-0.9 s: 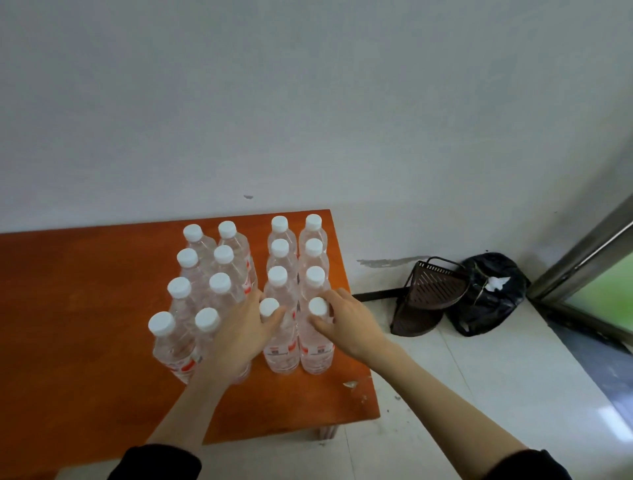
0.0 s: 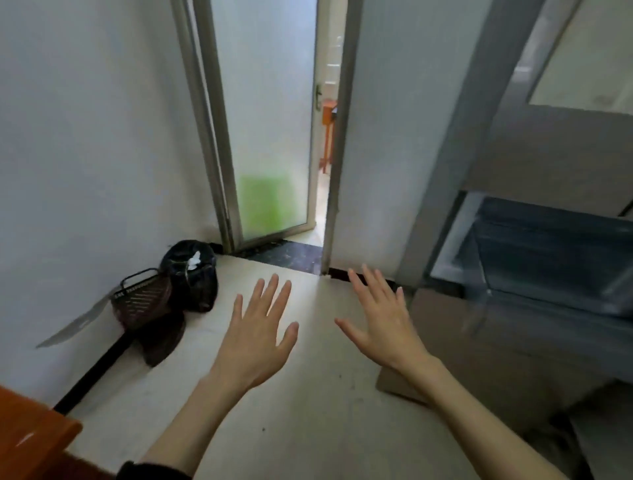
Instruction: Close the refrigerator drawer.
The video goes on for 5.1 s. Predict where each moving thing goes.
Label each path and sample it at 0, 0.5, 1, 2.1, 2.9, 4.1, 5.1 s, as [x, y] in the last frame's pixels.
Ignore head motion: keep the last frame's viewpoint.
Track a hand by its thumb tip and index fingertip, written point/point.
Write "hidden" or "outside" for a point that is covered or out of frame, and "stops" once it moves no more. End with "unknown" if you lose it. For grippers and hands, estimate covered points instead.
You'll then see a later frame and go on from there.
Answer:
clear plastic refrigerator drawer: [554, 275] [554, 275] [591, 298] [538, 274] [520, 269] [494, 247] [494, 247]
left hand: [295, 322]/[286, 275] [518, 324]/[511, 290] [583, 339]/[570, 306] [548, 269]/[541, 240] [539, 266]/[541, 239] outside outside
right hand: [335, 311]/[351, 263] [562, 351]/[589, 319] [626, 364]/outside [597, 288]/[611, 259] [585, 278]/[608, 256] outside outside

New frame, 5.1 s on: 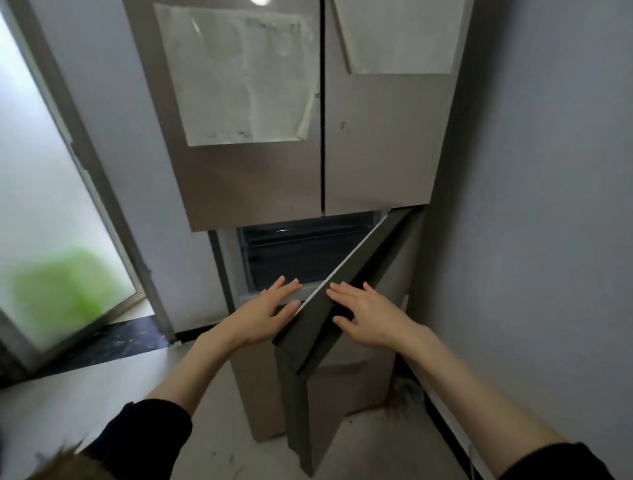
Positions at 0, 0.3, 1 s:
brown refrigerator door with white lining: [348, 322] [335, 277] [327, 265]
left hand: [303, 301]/[307, 279] [256, 299]/[252, 263] [217, 249]/[219, 203]
right hand: [331, 314]/[325, 283] [279, 289]/[272, 255] [262, 248]/[250, 201]

